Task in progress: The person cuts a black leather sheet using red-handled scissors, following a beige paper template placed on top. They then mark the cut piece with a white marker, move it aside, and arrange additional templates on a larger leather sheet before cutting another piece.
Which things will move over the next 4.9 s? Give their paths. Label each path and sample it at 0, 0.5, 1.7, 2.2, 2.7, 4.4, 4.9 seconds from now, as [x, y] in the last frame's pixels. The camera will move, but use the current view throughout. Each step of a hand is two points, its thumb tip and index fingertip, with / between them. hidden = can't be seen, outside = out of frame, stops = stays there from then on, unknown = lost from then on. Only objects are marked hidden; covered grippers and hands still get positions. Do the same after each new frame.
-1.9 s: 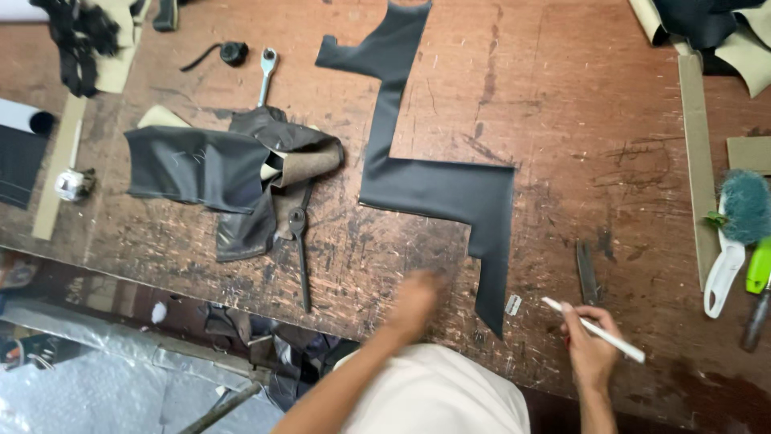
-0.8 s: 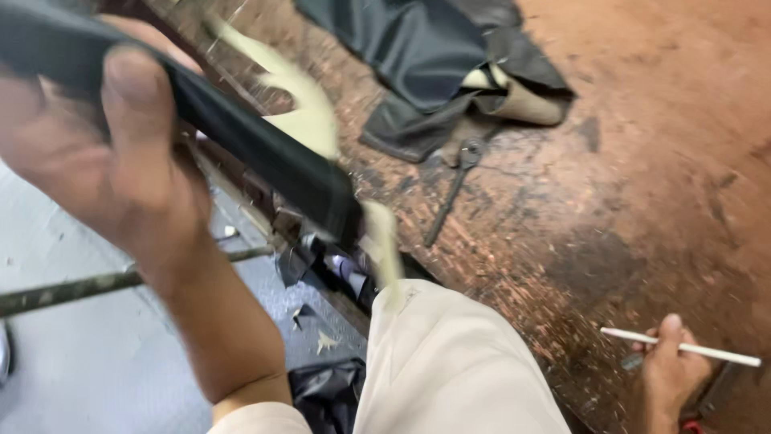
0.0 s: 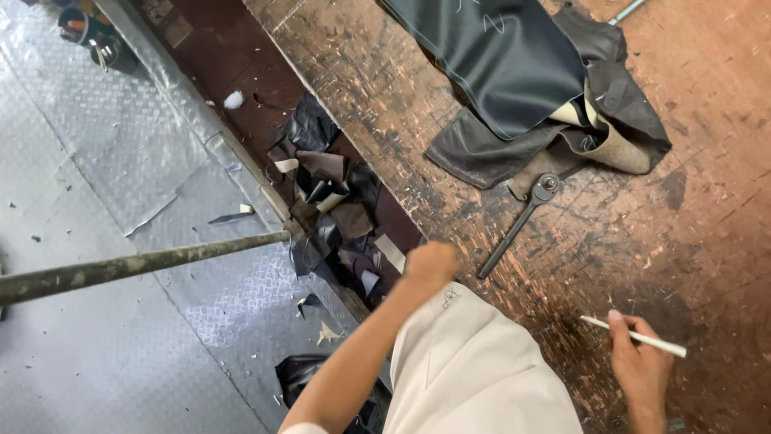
white marker pen: [634, 336] [564, 256] [728, 406] [714, 402] outside hidden outside
black ratchet wrench: [520, 222] [529, 215] [741, 408] [722, 394] [688, 393] stops
brown leather pattern piece marked L: [608, 121] [608, 121] [602, 129] [550, 72] hidden hidden hidden
wide black leather panel with beige backing: [500, 54] [500, 54] [478, 18] [517, 8] hidden hidden hidden
left hand: [457, 265]/[445, 266] [527, 263]/[514, 239] [564, 164]/[578, 107] [534, 74]/[529, 69] [615, 104]/[611, 91] unknown
right hand: [615, 317]/[614, 324] [549, 256]/[545, 256] [731, 377]/[729, 388] [696, 396]/[695, 409] [734, 427]/[717, 427] unknown

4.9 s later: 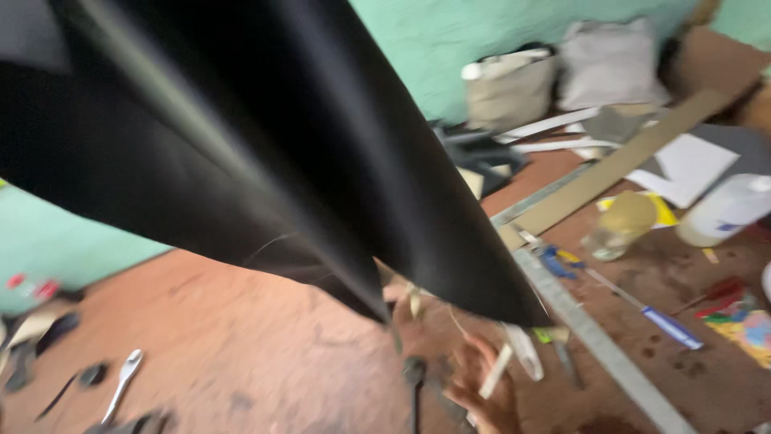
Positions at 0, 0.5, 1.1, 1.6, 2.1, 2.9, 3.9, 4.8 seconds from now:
white marker pen: [495, 371] outside outside outside outside outside outside [384, 383]
right hand: [451, 385]/[468, 338] [283, 399]/[278, 413] outside outside outside outside outside [370, 398]/[379, 375]

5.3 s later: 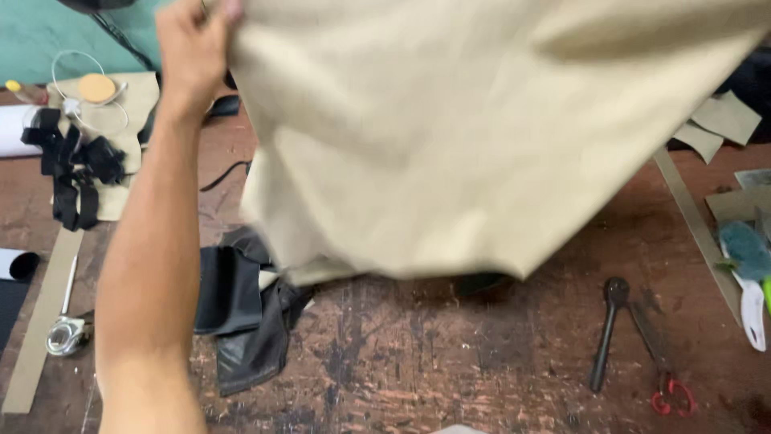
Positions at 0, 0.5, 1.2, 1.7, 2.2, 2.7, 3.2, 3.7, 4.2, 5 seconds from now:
white marker pen: hidden hidden [622, 420] [618, 419] [613, 419] [560, 359] [602, 342] [646, 356] [678, 339] [684, 343]
black ratchet wrench: [607, 332] [607, 332] [607, 332] [607, 332] [607, 332] [607, 332] [607, 332] [634, 322] [709, 321] [709, 321]
red-handled scissors: [660, 368] [660, 368] [660, 368] [660, 368] [660, 368] [660, 368] [660, 368] [664, 374] [728, 380] [728, 380]
large black leather sheet: [458, 133] [495, 159] [494, 292] [552, 239] [581, 219] [560, 224] [509, 220] [531, 238] [521, 282] [521, 288]
right hand: [686, 81]/[707, 59] [718, 265]/[730, 267] [591, 387]/[605, 403] unknown

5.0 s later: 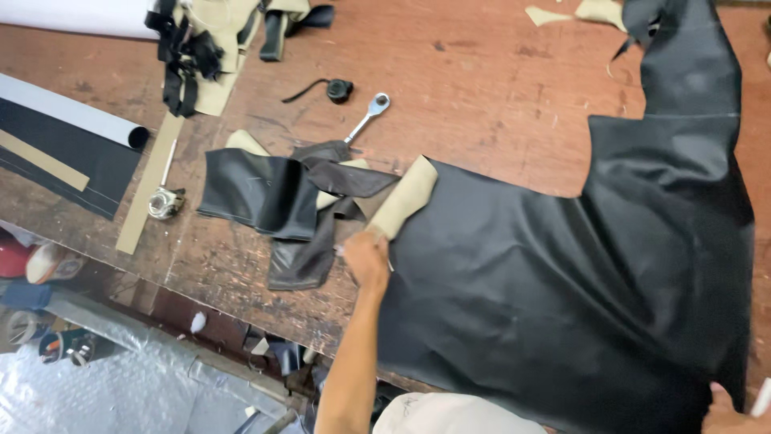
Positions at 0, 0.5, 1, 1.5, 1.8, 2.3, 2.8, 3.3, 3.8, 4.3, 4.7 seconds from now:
white marker pen: [763, 398] [529, 320] [514, 322] [525, 337] [555, 331] [594, 407] outside [645, 251] [662, 187] [599, 354] [516, 340]
large black leather sheet: [578, 277] [522, 289] [522, 289] [522, 289] [522, 289] [522, 289] [522, 289] [544, 279] [560, 255] stops
brown leather pattern piece marked L: [355, 187] [348, 181] [413, 133] [468, 316] [493, 315] [497, 357] [458, 356] [467, 338] stops
left hand: [390, 238]/[374, 232] [365, 169]/[353, 170] [401, 218]/[406, 188] [410, 340]/[421, 341] [436, 345]/[447, 337] [405, 317]/[408, 316] [364, 318]/[360, 284] [433, 255]/[414, 212] [435, 236]/[414, 183] [331, 238]/[310, 225] [314, 227]/[305, 223]
right hand: [699, 361]/[726, 373] [521, 322]/[525, 307] [530, 294]/[504, 291] [509, 308]/[515, 309] [536, 309]/[553, 306] [577, 377]/[595, 388] [577, 426]/[578, 433] [653, 281]/[649, 236] [674, 211]/[671, 165] [606, 362]/[592, 336] [519, 354]/[508, 323]

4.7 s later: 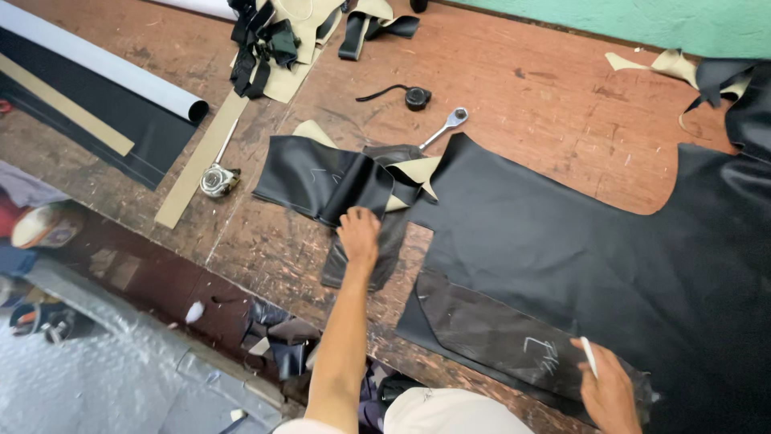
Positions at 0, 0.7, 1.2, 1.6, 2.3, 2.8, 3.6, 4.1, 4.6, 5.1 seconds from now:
white marker pen: [589, 357] [544, 361] [674, 403] [660, 421] [572, 420] [611, 422] [644, 397] [629, 426] [636, 418] [549, 312]
brown leather pattern piece marked L: [530, 347] [530, 347] [530, 347] [496, 329] [383, 192] [383, 192] [383, 192] [378, 187] [293, 151] [293, 151]
wide black leather panel with beige backing: [323, 181] [365, 173] [645, 335] [620, 366] [567, 358] [554, 326] [517, 318] [521, 334] [530, 341] [530, 341]
narrow beige-backed leather panel: [412, 175] [412, 175] [412, 175] [412, 175] [412, 175] [412, 175] [412, 175] [412, 175] [372, 193] [386, 295]
left hand: [378, 219]/[369, 214] [443, 210]/[438, 204] [524, 332]/[521, 314] [456, 294]/[459, 282] [509, 321]/[491, 301] [476, 290]/[464, 276] [426, 285]/[416, 263] [410, 221]/[413, 216] [382, 206]/[389, 186] [432, 296]/[461, 285]
right hand: [591, 372]/[581, 338] [528, 330]/[520, 320] [673, 366]/[670, 364] [645, 384]/[657, 388] [608, 390]/[594, 388] [620, 385]/[631, 391] [609, 368]/[626, 371] [599, 406]/[619, 412] [598, 410]/[621, 418] [522, 346]/[537, 306]

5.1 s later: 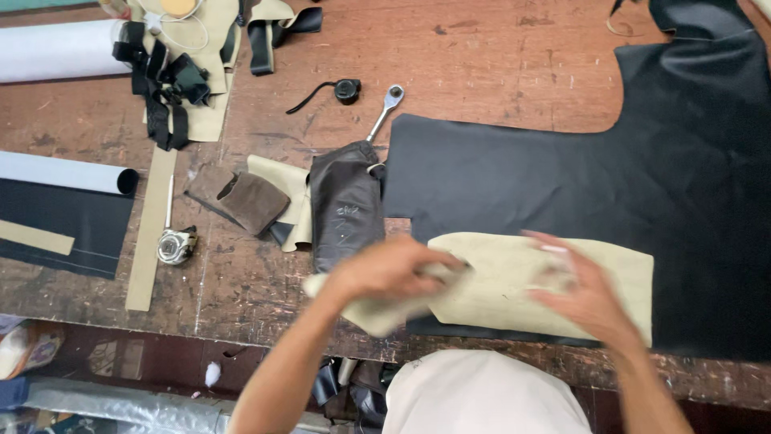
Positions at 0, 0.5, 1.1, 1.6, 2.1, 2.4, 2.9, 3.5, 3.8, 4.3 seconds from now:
white marker pen: [554, 256] [591, 239] [611, 184] [595, 232] [523, 234] [498, 255] [591, 301] outside [758, 178] [693, 216]
narrow beige-backed leather panel: [385, 301] [480, 256] [513, 198] [522, 200] stops
long beige-backed leather panel: [287, 199] [287, 199] [287, 199] [267, 208] [299, 271] [629, 310] [677, 311] outside [710, 221] [603, 182]
left hand: [432, 286]/[458, 264] [424, 263]/[429, 248] [361, 185]/[353, 173] [238, 221]/[232, 220] [297, 219]/[289, 210] [446, 254]/[447, 237] [624, 330]/[605, 312] [491, 233]/[484, 214] [469, 183]/[460, 175] [444, 203]/[418, 196]
right hand: [539, 299]/[540, 255] [583, 272]/[583, 263] [596, 206]/[603, 186] [577, 245]/[579, 232] [500, 265]/[503, 235] [462, 285]/[492, 240] [552, 305]/[569, 278] outside [745, 193]/[752, 182] [665, 223]/[691, 208]

